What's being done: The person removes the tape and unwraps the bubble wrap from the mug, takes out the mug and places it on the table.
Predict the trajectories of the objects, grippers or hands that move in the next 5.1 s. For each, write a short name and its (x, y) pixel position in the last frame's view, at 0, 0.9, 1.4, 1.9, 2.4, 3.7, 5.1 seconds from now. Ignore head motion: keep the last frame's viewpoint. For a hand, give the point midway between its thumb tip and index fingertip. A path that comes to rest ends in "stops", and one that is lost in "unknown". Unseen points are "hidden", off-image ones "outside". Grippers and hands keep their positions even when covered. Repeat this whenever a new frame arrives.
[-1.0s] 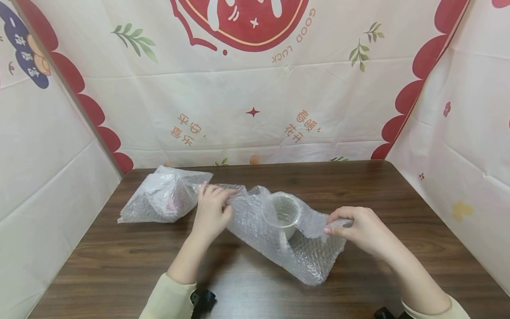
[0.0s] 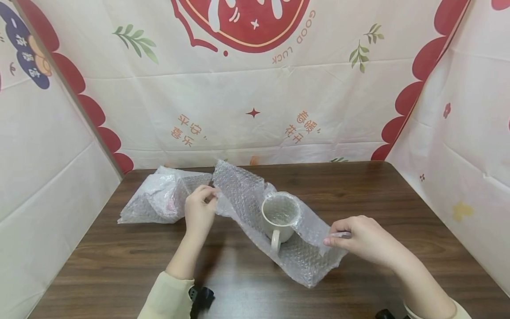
clear bubble wrap sheet: (266, 234) (261, 239) (263, 243) (265, 243) (271, 245) (281, 245) (280, 244)
left hand: (225, 195) (223, 205) (224, 220) (225, 218) (223, 218) (223, 225) (220, 236)
right hand: (335, 243) (320, 251) (307, 242) (317, 230) (337, 215) (361, 231) (357, 233)

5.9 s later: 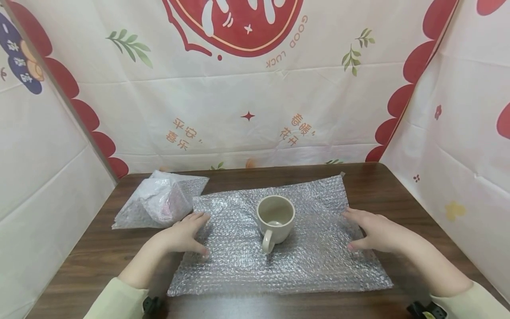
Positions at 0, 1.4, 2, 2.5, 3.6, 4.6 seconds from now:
beige ceramic mug: (275, 220) (275, 220) (275, 220) (275, 220) (279, 218) (298, 209)
left hand: (217, 234) (264, 208) (273, 215) (275, 217) (279, 215) (293, 209)
right hand: (351, 230) (308, 208) (296, 215) (294, 218) (298, 215) (317, 209)

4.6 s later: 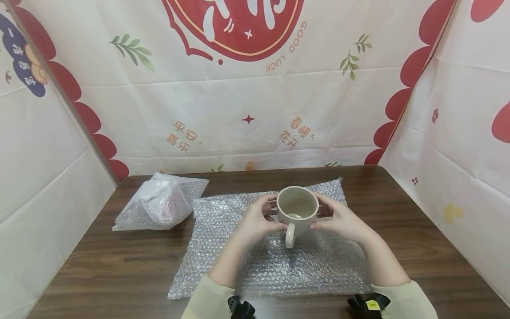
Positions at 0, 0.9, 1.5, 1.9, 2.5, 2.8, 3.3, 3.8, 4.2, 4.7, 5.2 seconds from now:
beige ceramic mug: (297, 211) (326, 209) (344, 208) (358, 208) (370, 208) (375, 206) (383, 205) (381, 204) stops
left hand: (293, 211) (322, 210) (340, 209) (355, 208) (368, 212) (373, 211) (379, 209) (374, 208) stops
right hand: (316, 211) (345, 209) (364, 208) (379, 206) (393, 205) (397, 205) (405, 204) (404, 202) (400, 202) (400, 201) (405, 199)

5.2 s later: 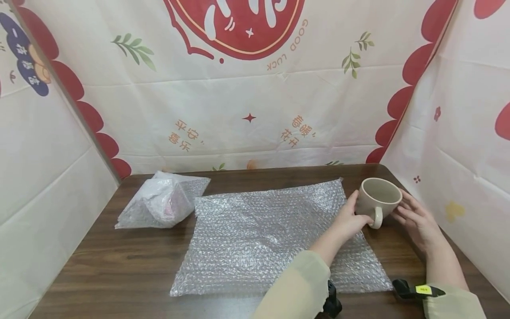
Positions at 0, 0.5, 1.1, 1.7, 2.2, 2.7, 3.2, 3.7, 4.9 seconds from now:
left hand: (374, 204) (371, 204) (368, 202) (355, 195) (333, 195) (298, 195) (264, 194) (226, 191) (140, 183)
right hand: (406, 198) (409, 196) (419, 189) (418, 182) (398, 180) (382, 182) (346, 185) (319, 186) (249, 187)

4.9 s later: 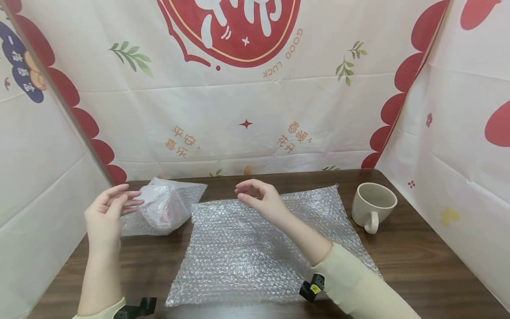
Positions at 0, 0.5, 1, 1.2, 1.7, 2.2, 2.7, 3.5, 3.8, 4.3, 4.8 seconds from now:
bubble-wrapped pinkish bundle: (159, 207) (159, 207) (159, 207) (159, 207) (159, 207) (159, 207) (160, 207) (160, 206) (160, 206) (162, 205) (155, 194)
left hand: (136, 189) (122, 193) (122, 199) (125, 199) (129, 202) (129, 201) (134, 201) (141, 200) (142, 200) (145, 198) (137, 191)
right hand: (245, 193) (231, 193) (221, 198) (215, 200) (199, 207) (187, 212) (180, 216) (178, 214) (177, 215) (177, 215) (171, 208)

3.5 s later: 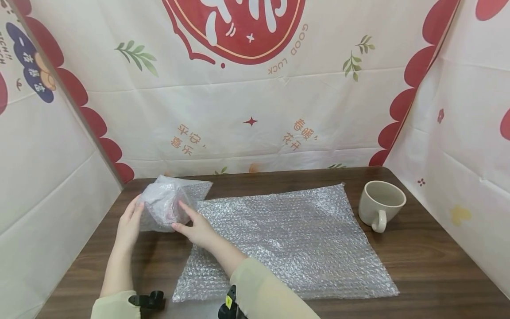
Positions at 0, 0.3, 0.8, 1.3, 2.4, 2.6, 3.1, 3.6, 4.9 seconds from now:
bubble-wrapped pinkish bundle: (166, 204) (166, 203) (168, 202) (161, 192) (183, 185) (188, 185) (201, 186) (216, 188) (259, 191)
left hand: (148, 198) (148, 197) (151, 196) (143, 188) (168, 184) (174, 185) (191, 186) (209, 191) (254, 193)
right hand: (183, 212) (183, 212) (182, 212) (177, 205) (204, 196) (210, 196) (226, 197) (239, 200) (284, 204)

